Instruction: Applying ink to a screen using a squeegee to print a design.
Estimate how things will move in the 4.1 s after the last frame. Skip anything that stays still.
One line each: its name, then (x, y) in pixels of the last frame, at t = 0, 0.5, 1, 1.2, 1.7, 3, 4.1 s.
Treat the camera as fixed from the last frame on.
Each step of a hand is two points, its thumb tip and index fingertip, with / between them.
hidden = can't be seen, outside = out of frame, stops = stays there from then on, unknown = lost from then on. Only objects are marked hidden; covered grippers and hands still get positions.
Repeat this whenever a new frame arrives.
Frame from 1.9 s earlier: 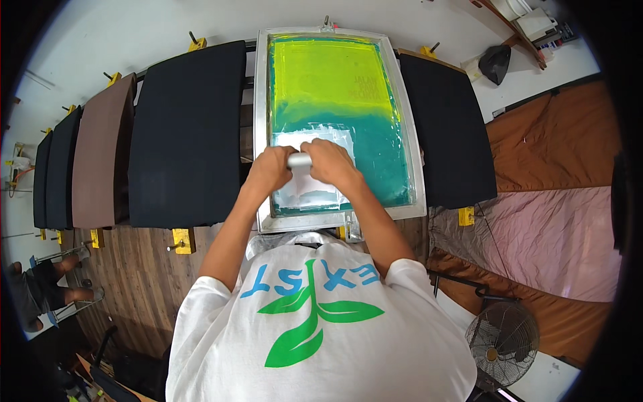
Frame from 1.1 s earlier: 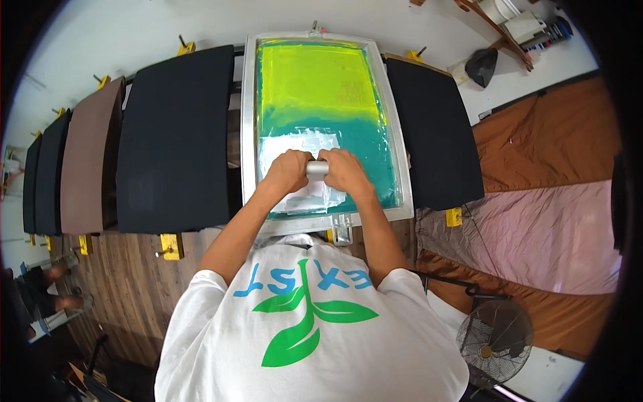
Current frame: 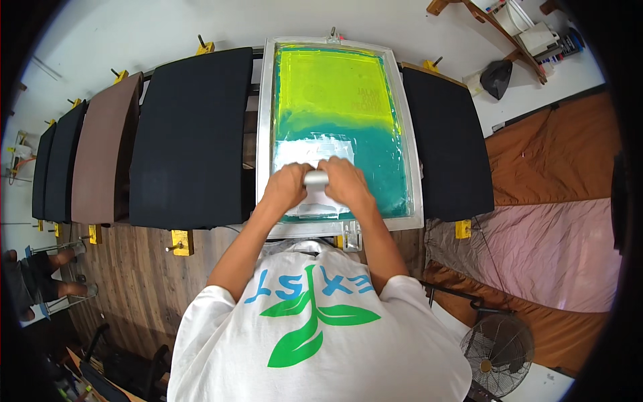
aluminum-handled squeegee: (315, 179) (315, 206) (317, 222) (314, 179) (316, 201) (315, 185) (313, 188)
left hand: (300, 187)/(310, 175) (298, 213)/(313, 196) (300, 226)/(313, 209) (298, 188)/(309, 175) (299, 208)/(310, 194) (299, 193)/(309, 178) (298, 196)/(310, 181)
right hand: (331, 186)/(323, 176) (332, 209)/(323, 195) (332, 224)/(322, 208) (330, 185)/(321, 174) (333, 204)/(322, 192) (331, 190)/(322, 179) (329, 192)/(324, 184)

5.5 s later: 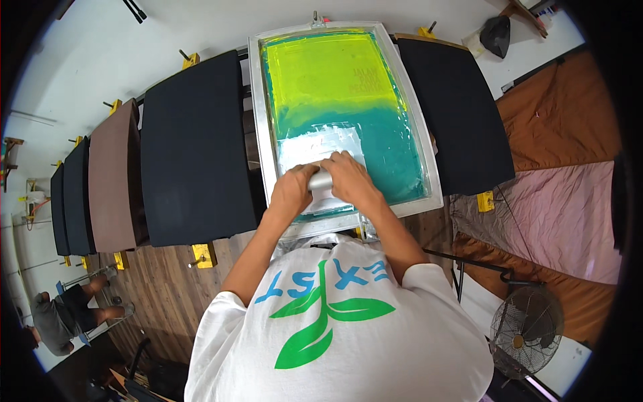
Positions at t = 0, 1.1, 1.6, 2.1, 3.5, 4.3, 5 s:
aluminum-handled squeegee: (320, 180) (323, 175) (327, 184) (332, 209) (329, 187) (330, 204) (330, 204)
left hand: (304, 189)/(316, 172) (309, 187)/(318, 172) (310, 196)/(321, 178) (316, 221)/(325, 204) (312, 198)/(321, 179) (312, 212)/(325, 193) (314, 217)/(325, 193)
right hand: (339, 181)/(326, 169) (338, 182)/(331, 174) (344, 186)/(332, 176) (350, 212)/(337, 203) (346, 186)/(334, 177) (348, 206)/(336, 195) (348, 209)/(336, 194)

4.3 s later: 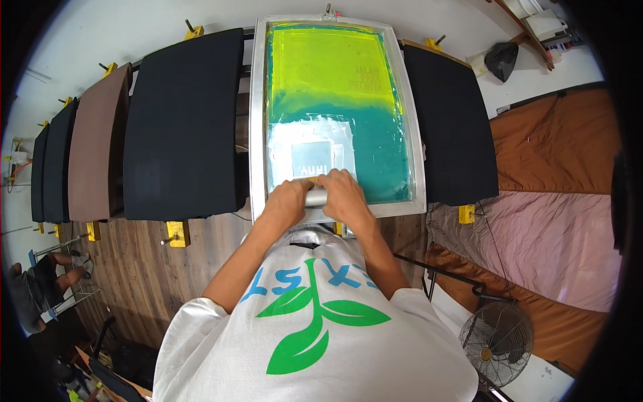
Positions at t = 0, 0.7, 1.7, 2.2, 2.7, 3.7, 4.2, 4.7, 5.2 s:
aluminum-handled squeegee: (314, 195) (315, 194) (321, 166) (317, 138) (320, 160) (319, 204) (315, 206) (311, 204) (309, 205)
left hand: (296, 201)/(310, 183) (297, 206)/(311, 183) (305, 176)/(309, 165) (300, 147)/(308, 138) (301, 167)/(309, 157) (303, 211)/(311, 195) (300, 217)/(308, 196) (301, 217)/(305, 195) (301, 217)/(302, 195)
right hand: (332, 199)/(321, 187) (332, 203)/(322, 185) (337, 170)/(326, 158) (331, 145)/(321, 135) (332, 165)/(324, 153) (332, 211)/(326, 193) (359, 237)/(357, 235) (354, 229)/(348, 237) (349, 230)/(348, 238)

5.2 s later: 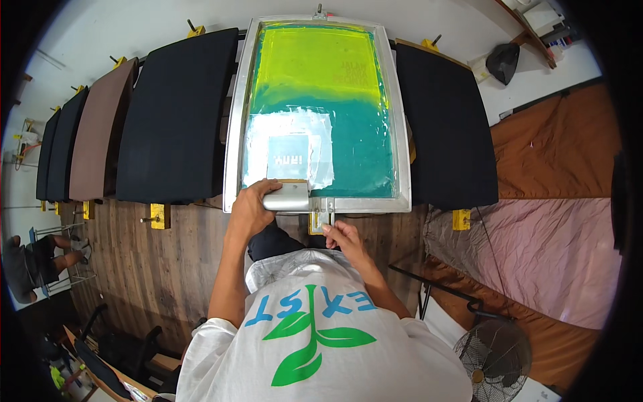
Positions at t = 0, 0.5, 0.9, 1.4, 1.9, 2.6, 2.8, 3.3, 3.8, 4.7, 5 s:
left hand: (274, 208)/(277, 185) (271, 209)/(279, 186) (273, 207)/(281, 186) (275, 205)/(281, 186) (273, 207)/(280, 186) (270, 208)/(278, 187) (269, 206)/(278, 184) (272, 205)/(280, 186) (274, 205)/(281, 184) (274, 202)/(283, 186) (277, 195)/(283, 181)
right hand: (326, 226)/(326, 236) (327, 227)/(325, 235) (330, 224)/(332, 238) (335, 223)/(334, 235) (333, 222)/(334, 233) (326, 223)/(324, 226) (326, 223)/(325, 226) (328, 222)/(333, 237) (330, 221)/(336, 238) (319, 218)/(328, 203) (301, 195)/(297, 183)

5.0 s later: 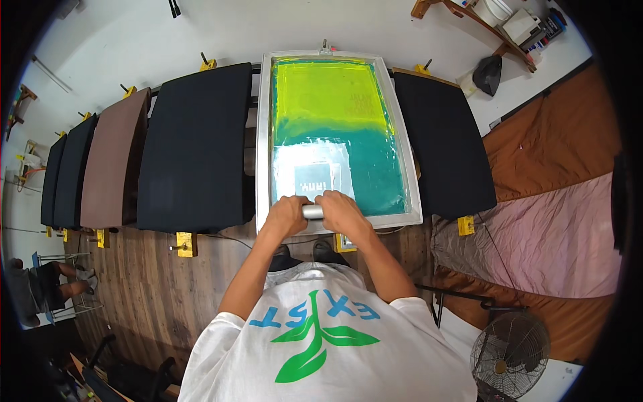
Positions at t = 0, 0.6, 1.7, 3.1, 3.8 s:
aluminum-handled squeegee: (311, 211) (294, 166) (284, 174) (299, 201) (321, 197)
left hand: (303, 218)/(307, 206) (281, 171)/(291, 161) (268, 182)/(277, 171) (284, 209)/(298, 189) (302, 201)/(311, 181)
right hand: (325, 217)/(320, 207) (311, 173)/(305, 165) (300, 181)/(291, 173) (313, 200)/(306, 191) (335, 204)/(318, 186)

